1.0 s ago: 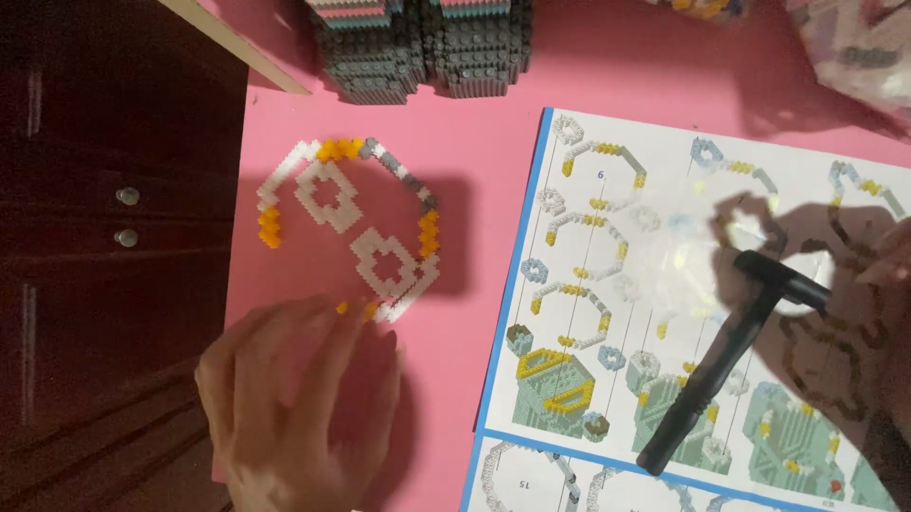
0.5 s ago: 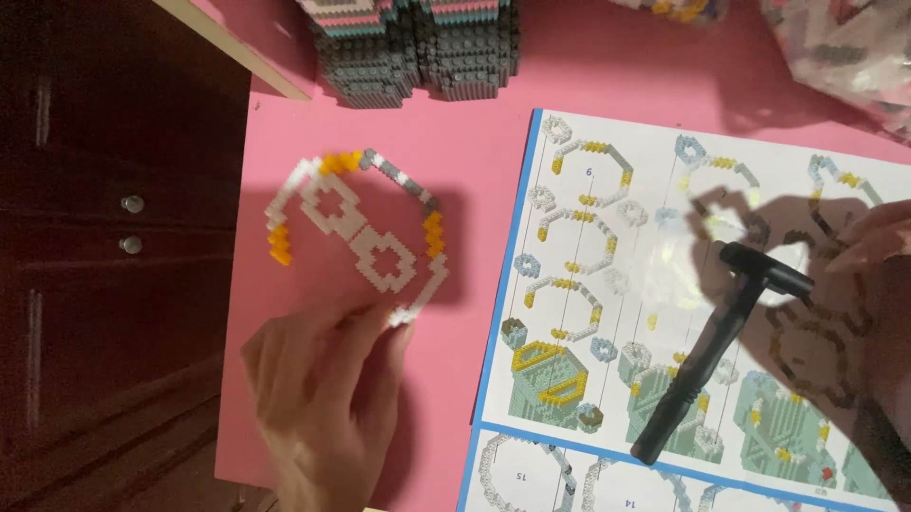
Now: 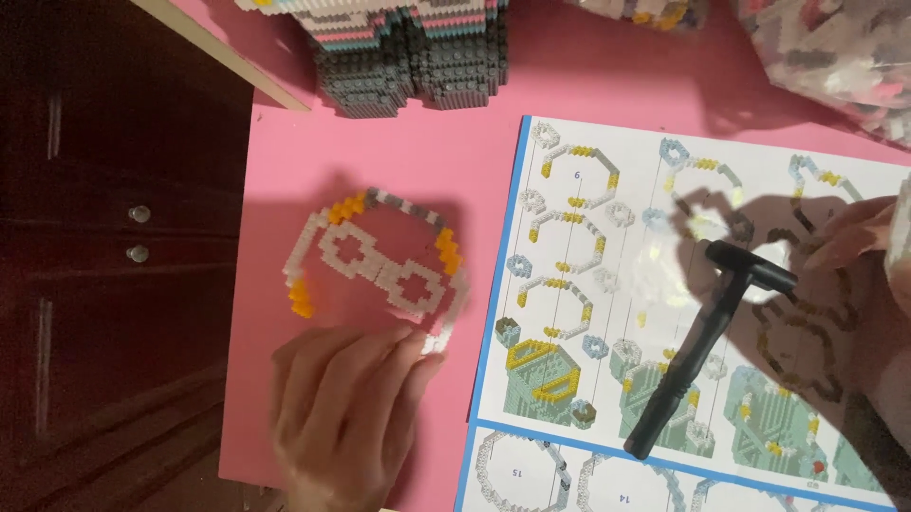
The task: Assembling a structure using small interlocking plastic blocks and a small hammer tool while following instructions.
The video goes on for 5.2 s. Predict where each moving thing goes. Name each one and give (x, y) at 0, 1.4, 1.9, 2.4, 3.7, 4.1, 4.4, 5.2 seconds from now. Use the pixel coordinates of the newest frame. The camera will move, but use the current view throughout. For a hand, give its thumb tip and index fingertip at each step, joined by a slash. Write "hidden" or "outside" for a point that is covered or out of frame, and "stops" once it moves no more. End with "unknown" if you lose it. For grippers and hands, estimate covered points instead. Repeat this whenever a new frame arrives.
C-shaped white, yellow and gray block ring: (374, 277) (409, 345) (498, 404) (549, 438) (555, 464) (555, 464) (555, 464) (545, 418)
small flat white block ring: (413, 287) (413, 287) (413, 287) (413, 287) (405, 248) (415, 196) (411, 174) (405, 176)
thick white block ring: (901, 230) (852, 221) (839, 212) (836, 205) (749, 257) (801, 226) (789, 218) (791, 227)
left hand: (441, 348)/(418, 343) (495, 397)/(474, 398) unknown
right hand: outside/(780, 195) (839, 256)/(815, 252) (824, 245)/(831, 218) (819, 240)/(859, 209) (742, 292)/(789, 241) (784, 259)/(831, 234) (776, 254)/(826, 218) (773, 257)/(839, 216)

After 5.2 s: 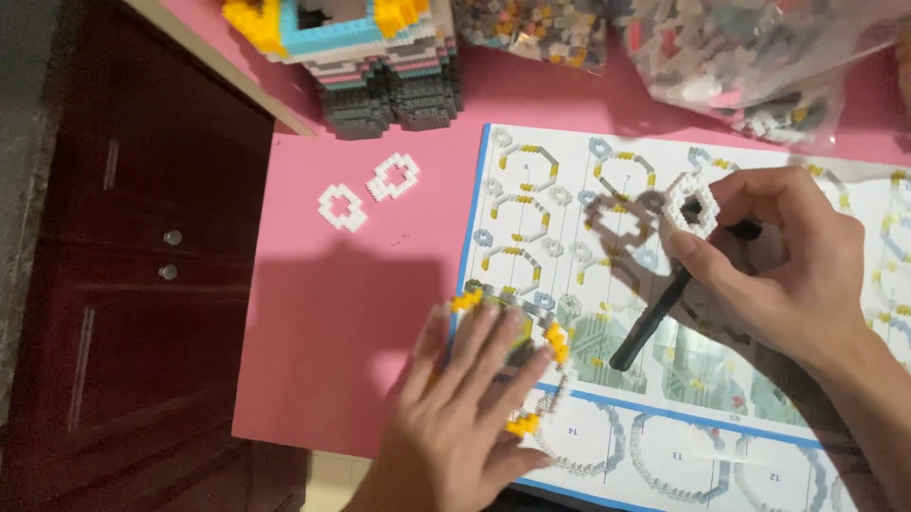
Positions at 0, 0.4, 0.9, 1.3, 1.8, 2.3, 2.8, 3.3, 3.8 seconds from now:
C-shaped white, yellow and gray block ring: (498, 363) (478, 309) (474, 299) (474, 299) (474, 299) (474, 299) (460, 319) (476, 321) (476, 319)
thick white block ring: (690, 208) (686, 208) (690, 211) (693, 217) (699, 220) (706, 227) (693, 240) (694, 241) (688, 253)
left hand: (563, 461)/(549, 347) (528, 393)/(539, 300) (495, 426)/(510, 308) (381, 226)/(355, 198) (404, 218)/(377, 181) (523, 371)/(475, 285) (508, 366)/(429, 285) (540, 377)/(437, 274) (543, 382)/(442, 272)
right hand: (680, 232)/(723, 197) (674, 233)/(718, 195) (680, 245)/(717, 200) (684, 253)/(722, 205) (693, 253)/(728, 202) (692, 264)/(728, 215) (683, 279)/(718, 219) (679, 276)/(712, 228) (675, 284)/(701, 233)

